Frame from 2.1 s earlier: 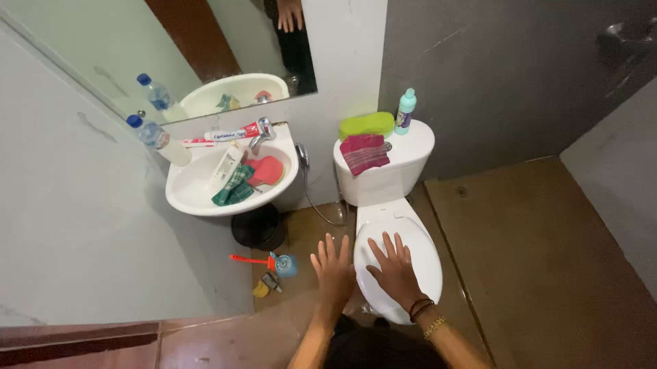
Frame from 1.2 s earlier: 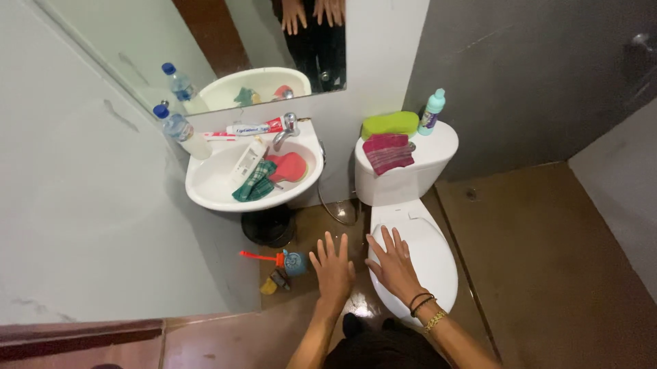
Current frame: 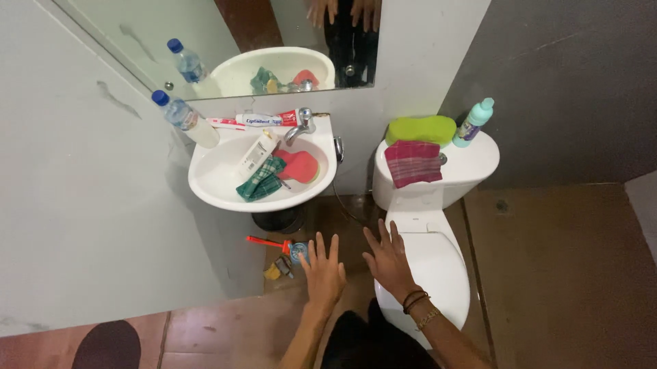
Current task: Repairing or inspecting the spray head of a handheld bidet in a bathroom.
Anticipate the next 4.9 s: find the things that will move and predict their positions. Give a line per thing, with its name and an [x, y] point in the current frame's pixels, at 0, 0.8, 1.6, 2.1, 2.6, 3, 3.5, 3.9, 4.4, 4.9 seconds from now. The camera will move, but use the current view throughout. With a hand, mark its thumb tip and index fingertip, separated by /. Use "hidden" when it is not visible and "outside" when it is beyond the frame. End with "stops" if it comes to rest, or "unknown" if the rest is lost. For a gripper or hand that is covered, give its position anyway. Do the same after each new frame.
chrome handheld bidet sprayer with hose: [339, 150] [339, 150] [339, 150] [339, 150] [341, 157] [344, 159] [350, 203] [353, 250] [364, 305] [369, 328]
left hand: [341, 265]/[334, 236] [352, 224]/[344, 197] [345, 199]/[340, 189] [344, 195]/[334, 183] [344, 193]/[333, 179] [351, 187]/[337, 174] [356, 230]/[346, 212] [356, 274]/[351, 250] [366, 319]/[370, 291] [370, 336]/[379, 306]
right hand: [365, 255]/[367, 228] [360, 214]/[360, 190] [348, 188]/[349, 178] [346, 177]/[345, 161] [342, 182]/[341, 167] [347, 185]/[346, 170] [354, 237]/[355, 217] [352, 277]/[364, 259] [358, 315]/[369, 293] [358, 327]/[382, 305]

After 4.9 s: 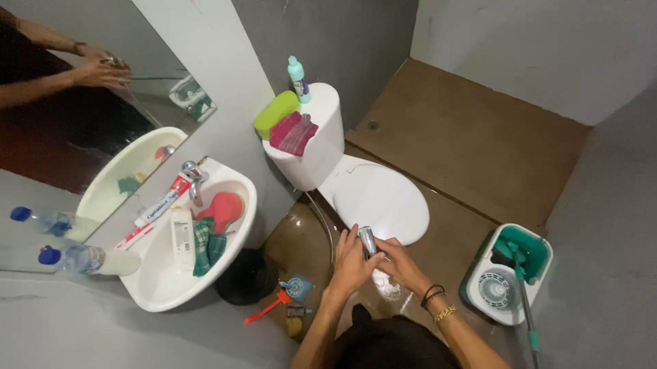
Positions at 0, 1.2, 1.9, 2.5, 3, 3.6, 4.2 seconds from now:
chrome handheld bidet sprayer with hose: [368, 242] [363, 253] [353, 258] [347, 256] [345, 260] [364, 259] [377, 251]
left hand: [381, 257]/[367, 236] [375, 264]/[363, 241] [361, 266]/[355, 254] [356, 268]/[344, 264] [354, 273]/[348, 232] [374, 269]/[373, 234] [387, 261]/[386, 230]
right hand: [370, 262]/[368, 234] [360, 272]/[361, 257] [353, 273]/[351, 259] [344, 274]/[349, 277] [345, 275]/[348, 276] [363, 269]/[366, 272] [376, 262]/[376, 265]

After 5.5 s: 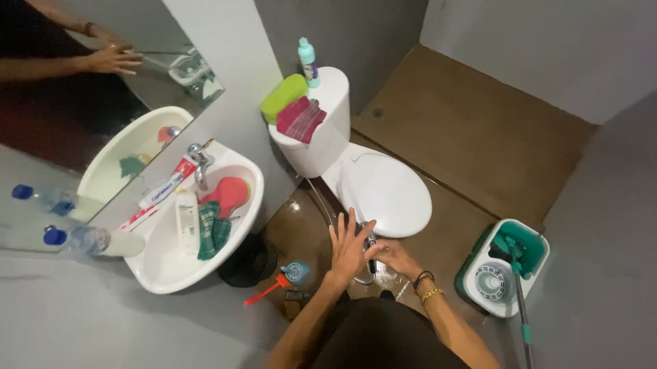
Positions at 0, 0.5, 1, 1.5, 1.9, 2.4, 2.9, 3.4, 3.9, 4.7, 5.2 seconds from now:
chrome handheld bidet sprayer with hose: [371, 244] [365, 251] [377, 254] [381, 258] [384, 255] [386, 249] [394, 242] [413, 257] [418, 266] stops
left hand: [381, 247]/[373, 222] [373, 252]/[365, 227] [385, 256]/[382, 233] [389, 257]/[388, 238] [392, 256]/[392, 237] [394, 249]/[393, 231] [401, 245]/[404, 227] [422, 259]/[428, 242] [430, 269]/[436, 251] stops
right hand: [368, 256]/[369, 258] [363, 259]/[364, 249] [371, 264]/[374, 267] [378, 265]/[380, 266] [377, 264]/[387, 266] [385, 259]/[388, 261] [389, 250]/[389, 252] [409, 264]/[413, 267] [414, 272]/[418, 276] stops

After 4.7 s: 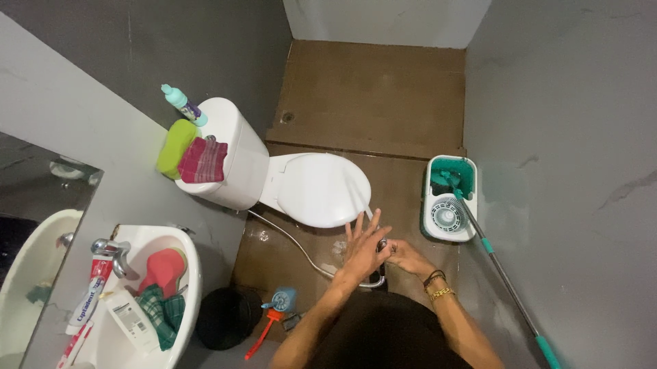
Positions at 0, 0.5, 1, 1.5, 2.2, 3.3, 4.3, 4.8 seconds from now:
chrome handheld bidet sprayer with hose: [381, 248] [380, 247] [375, 248] [359, 255] [346, 270] [355, 276] [365, 286] [374, 289]
left hand: [390, 251]/[390, 230] [387, 248]/[386, 228] [383, 247]/[376, 229] [364, 255]/[353, 238] [351, 269]/[339, 251] [360, 278]/[353, 260] [370, 291]/[368, 270] [380, 294]/[379, 274]
right hand: [379, 256]/[385, 258] [378, 256]/[383, 257] [375, 256]/[380, 257] [360, 266]/[367, 263] [346, 279]/[355, 277] [357, 286]/[365, 287] [364, 295]/[369, 298] [375, 300]/[375, 299]

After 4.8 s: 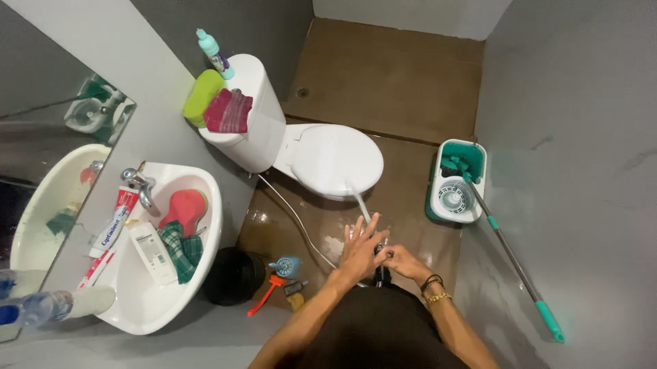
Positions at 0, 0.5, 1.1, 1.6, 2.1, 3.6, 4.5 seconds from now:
chrome handheld bidet sprayer with hose: [379, 252] [391, 250] [400, 247] [406, 240] [406, 239] [384, 249] [382, 248]
left hand: [387, 251]/[386, 233] [401, 250]/[401, 231] [412, 246]/[412, 227] [420, 238]/[421, 218] [419, 237]/[418, 218] [390, 251]/[389, 230] [388, 247]/[387, 227]
right hand: [378, 263]/[378, 262] [391, 261]/[394, 262] [398, 256]/[402, 258] [407, 251]/[410, 251] [407, 252]/[409, 252] [383, 261]/[386, 263] [382, 257]/[388, 260]

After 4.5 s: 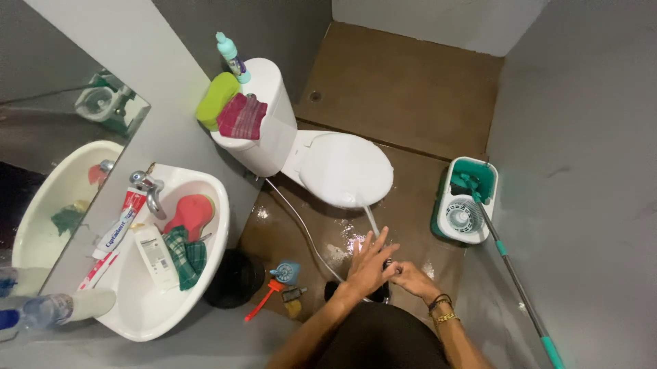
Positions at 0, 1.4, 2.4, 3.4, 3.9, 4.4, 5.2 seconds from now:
chrome handheld bidet sprayer with hose: [387, 266] [333, 262] [355, 261] [380, 261] [391, 263] [405, 263] [415, 257]
left hand: [395, 268]/[396, 247] [339, 261]/[335, 239] [360, 261]/[362, 240] [388, 264]/[391, 241] [401, 267]/[404, 243] [417, 266]/[420, 243] [429, 260]/[433, 238]
right hand: [387, 276]/[393, 279] [332, 271]/[335, 273] [354, 269]/[361, 268] [380, 266]/[384, 266] [392, 268]/[394, 268] [406, 270]/[407, 270] [415, 263]/[413, 261]

